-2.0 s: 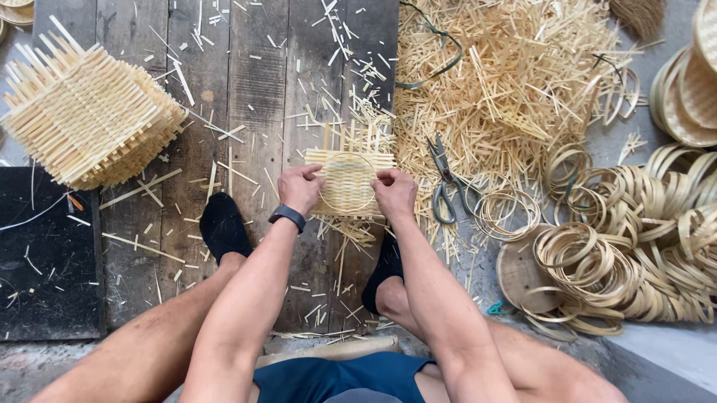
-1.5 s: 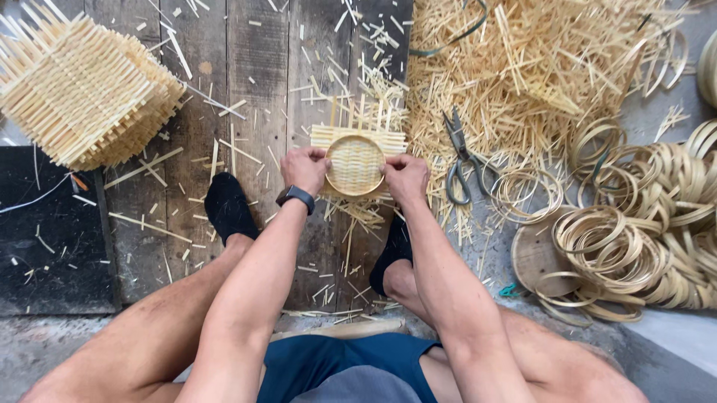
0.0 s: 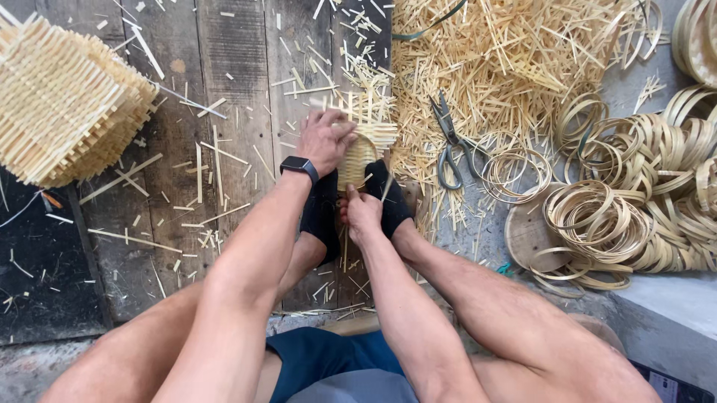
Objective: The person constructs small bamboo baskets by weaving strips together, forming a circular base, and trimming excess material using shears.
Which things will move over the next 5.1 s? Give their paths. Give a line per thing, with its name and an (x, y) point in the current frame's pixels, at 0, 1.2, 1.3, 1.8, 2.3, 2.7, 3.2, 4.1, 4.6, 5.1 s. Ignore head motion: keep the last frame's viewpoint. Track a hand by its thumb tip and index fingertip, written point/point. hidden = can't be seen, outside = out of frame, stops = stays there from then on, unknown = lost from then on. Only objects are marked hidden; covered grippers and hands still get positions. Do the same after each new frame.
large metal shears: (453, 141) (453, 141) (453, 141) (448, 149) (441, 170) (415, 183) (417, 163) (407, 158) (416, 157) (411, 163)
round wooden mold: hidden (342, 160) (345, 139) (350, 156) (353, 141) (360, 148) stops
woven bamboo mat: (356, 157) (342, 155) (350, 132) (354, 154) (357, 138) (362, 143) (364, 147) stops
thin bamboo ring: (354, 160) (341, 156) (347, 135) (350, 156) (353, 141) (360, 147) (362, 149) stops
left hand: (354, 138)/(353, 128) (339, 144)/(339, 124) (338, 149)/(339, 135) (344, 178)/(360, 147) (361, 160)/(364, 130) (371, 165)/(355, 143) (370, 167)/(358, 144) (370, 167)/(366, 142) (362, 173)/(368, 148) (361, 175)/(362, 144)
right hand: (347, 182)/(342, 195) (484, 145)/(501, 134) (509, 164)/(526, 152) (462, 185)/(475, 171) (436, 206)/(447, 196) (404, 205)/(428, 192) (416, 175)/(438, 168) (416, 172)/(433, 161) (418, 174)/(441, 159) (428, 170)/(440, 170)

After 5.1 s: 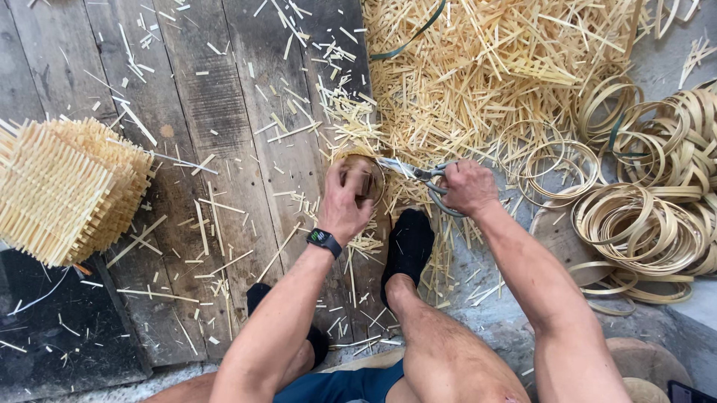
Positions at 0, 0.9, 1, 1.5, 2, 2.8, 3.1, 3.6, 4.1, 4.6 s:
large metal shears: (421, 175) (409, 174) (410, 175) (409, 178) (405, 172) (443, 154) (460, 137) (476, 133) stops
round wooden mold: (358, 180) (359, 182) (360, 184) (363, 186) (365, 188) (362, 194) (360, 193) (369, 192) (364, 163) (382, 167)
woven bamboo mat: (360, 177) (360, 179) (360, 181) (363, 183) (365, 185) (362, 191) (360, 190) (368, 192) (362, 162) (378, 159)
thin bamboo ring: (358, 179) (360, 181) (360, 183) (363, 185) (365, 187) (362, 191) (360, 190) (368, 192) (362, 162) (378, 159)
left hand: (364, 201)/(360, 171) (371, 203)/(365, 171) (375, 201)/(367, 170) (376, 201)/(372, 175) (367, 207)/(365, 174) (357, 210)/(369, 181) (343, 174)/(334, 168) (355, 165)/(345, 165) (345, 180)/(348, 177) (369, 170)/(367, 161)
right hand: (441, 180)/(455, 177) (429, 180)/(440, 174) (421, 189)/(440, 176) (420, 189)/(441, 174) (419, 187)/(440, 171) (448, 173)/(469, 175) (431, 176)/(451, 155) (390, 178)/(393, 178) (384, 180)/(388, 185) (380, 178)/(391, 176)

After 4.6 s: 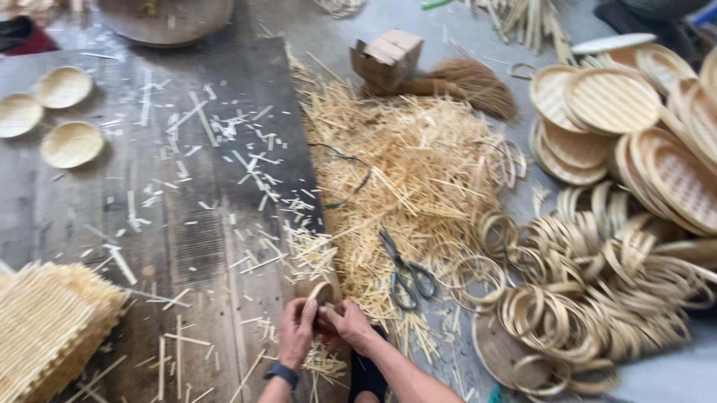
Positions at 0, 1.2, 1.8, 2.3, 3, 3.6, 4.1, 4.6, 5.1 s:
round wooden mold: (323, 302) (301, 314) (295, 318) (298, 321) (293, 315) (293, 315) (293, 315) (293, 315) hidden
woven bamboo mat: (320, 298) (121, 103) stops
thin bamboo ring: (320, 298) (121, 103) stops
woven bamboo mat: hidden hidden hidden hidden hidden hidden hidden (184, 301) (280, 305)
woven bamboo mat: (39, 325) (39, 325) outside (191, 284) (179, 270) (183, 295) (176, 320) (162, 288) (240, 293)
woven bamboo mat: hidden hidden hidden (196, 276) (196, 259) stops
left hand: (312, 306)/(311, 300) (297, 314)/(298, 312) (31, 359)/(24, 348) (194, 313)/(196, 303) (134, 289)/(131, 296) (149, 323)/(141, 328) (197, 335)/(155, 304) (165, 313)/(167, 306) (294, 347)/(298, 327)
right hand: (321, 310)/(333, 311) (326, 306)/(309, 315) (311, 328)/(313, 332) (313, 332)/(318, 338) (326, 311)/(329, 308) (333, 301)/(327, 305) (333, 304)/(328, 308) (334, 306)/(329, 310) (325, 303)/(325, 301)

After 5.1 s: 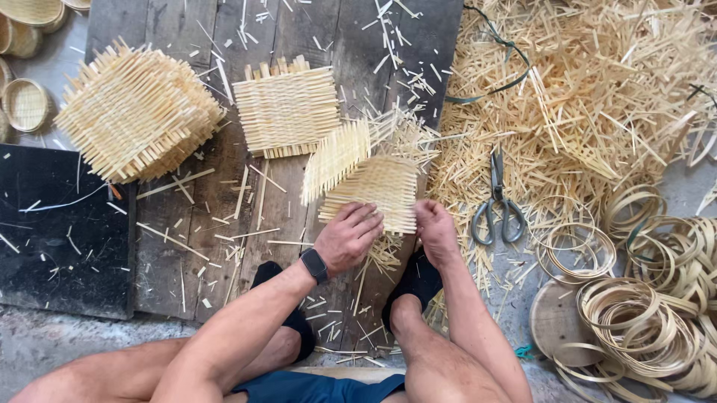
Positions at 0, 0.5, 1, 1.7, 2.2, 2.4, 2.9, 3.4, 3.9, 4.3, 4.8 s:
woven bamboo mat: (375, 194) (380, 197) (375, 198) (382, 196) (393, 210) stops
woven bamboo mat: (336, 160) (249, 129) (272, 140) stops
thin bamboo ring: hidden hidden (575, 254) (575, 254) (589, 213) (487, 197) (456, 307) (438, 308) (424, 230) (410, 228) (394, 197)
left hand: (371, 237)/(382, 222) (299, 151)/(279, 129) (354, 202)/(347, 188) (360, 199)/(338, 174) (381, 180)/(371, 158) (431, 182)/(451, 178) (427, 215)/(441, 236) (400, 180)/(398, 241) (396, 179)/(401, 194) (398, 183)/(385, 193) (365, 181)/(364, 179)
right hand: (414, 208)/(412, 204) (405, 216)/(411, 204) (401, 212)/(403, 206) (440, 207)/(445, 206) (563, 226)/(565, 227) (530, 240)/(516, 238) (446, 271)/(449, 253) (415, 249)/(428, 243) (483, 202)/(456, 209) (457, 195)/(466, 232) (427, 199)/(430, 197)

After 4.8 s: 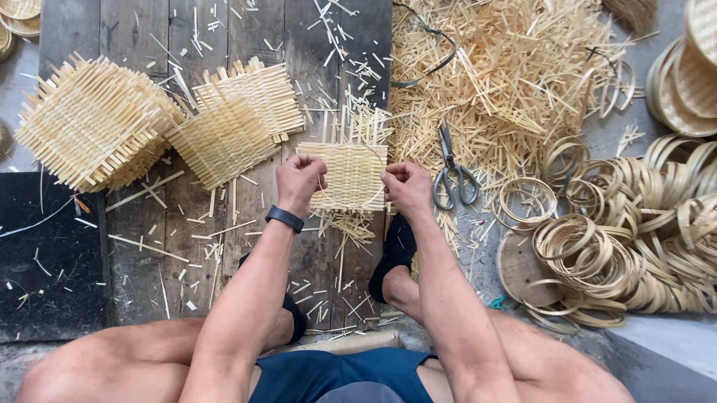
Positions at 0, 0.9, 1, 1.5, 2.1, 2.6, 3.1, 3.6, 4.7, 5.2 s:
large metal shears: (450, 168) (450, 168) (450, 168) (450, 168) (450, 168) (450, 168) (450, 168) (450, 168) (421, 182) (434, 179)
round wooden mold: hidden hidden hidden hidden hidden hidden hidden (355, 169) (376, 168) (375, 169)
woven bamboo mat: (343, 176) (353, 173) (356, 174) (354, 168) (368, 158) (368, 167) (362, 173) (372, 160) (390, 146) (390, 148)
thin bamboo ring: (353, 177) (354, 181) (356, 183) (353, 178) (360, 175) (356, 179) (356, 185) (354, 169) (375, 169) (374, 170)
left hand: (323, 164)/(322, 162) (329, 176)/(325, 170) (330, 177)/(326, 172) (326, 172)/(321, 167) (364, 149)/(365, 140) (352, 150)/(350, 151) (356, 156)/(352, 159) (366, 194)/(379, 193) (387, 183)/(372, 163) (381, 185)/(374, 162)
right hand: (383, 174)/(385, 173) (381, 181)/(386, 178) (384, 184)/(387, 183) (379, 176)/(384, 173) (352, 192)/(346, 205) (377, 179)/(376, 185) (381, 165)/(384, 177) (465, 189)/(471, 190) (414, 208)/(433, 202) (435, 194)/(449, 195)

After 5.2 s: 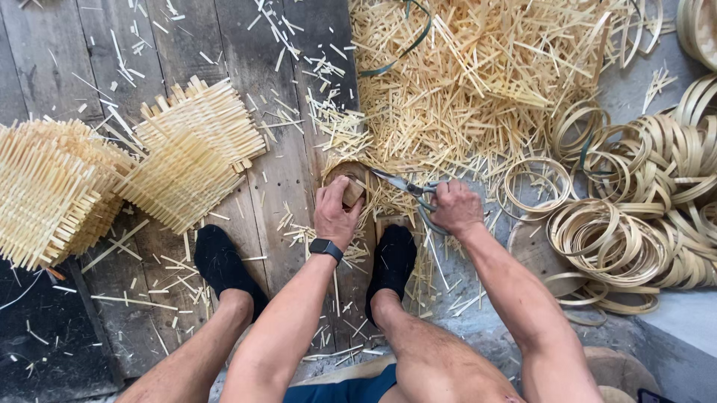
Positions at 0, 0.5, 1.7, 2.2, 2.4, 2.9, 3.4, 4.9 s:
large metal shears: (418, 191) (412, 187) (410, 186) (408, 190) (398, 186) (394, 183) (398, 185) (431, 164)
round wooden mold: (350, 187) (353, 186) (353, 189) (349, 195) (351, 194) (350, 191) (346, 193) (350, 216)
woven bamboo mat: (351, 182) (354, 182) (354, 185) (349, 190) (351, 191) (350, 190) (346, 192) (349, 212)
thin bamboo ring: (350, 187) (353, 186) (353, 189) (349, 195) (351, 194) (350, 191) (346, 192) (349, 212)
left hand: (360, 202)/(346, 181) (351, 202)/(355, 179) (358, 215)/(354, 186) (355, 211)/(347, 181) (355, 211)/(351, 178) (354, 209)/(349, 174) (348, 210)/(350, 179) (337, 192)/(334, 187)
right hand: (427, 197)/(443, 195) (425, 196)/(442, 188) (431, 195)/(440, 191) (427, 198)/(440, 193) (415, 196)/(431, 191) (408, 197)/(425, 186) (418, 198)/(432, 191) (408, 200)/(428, 181)

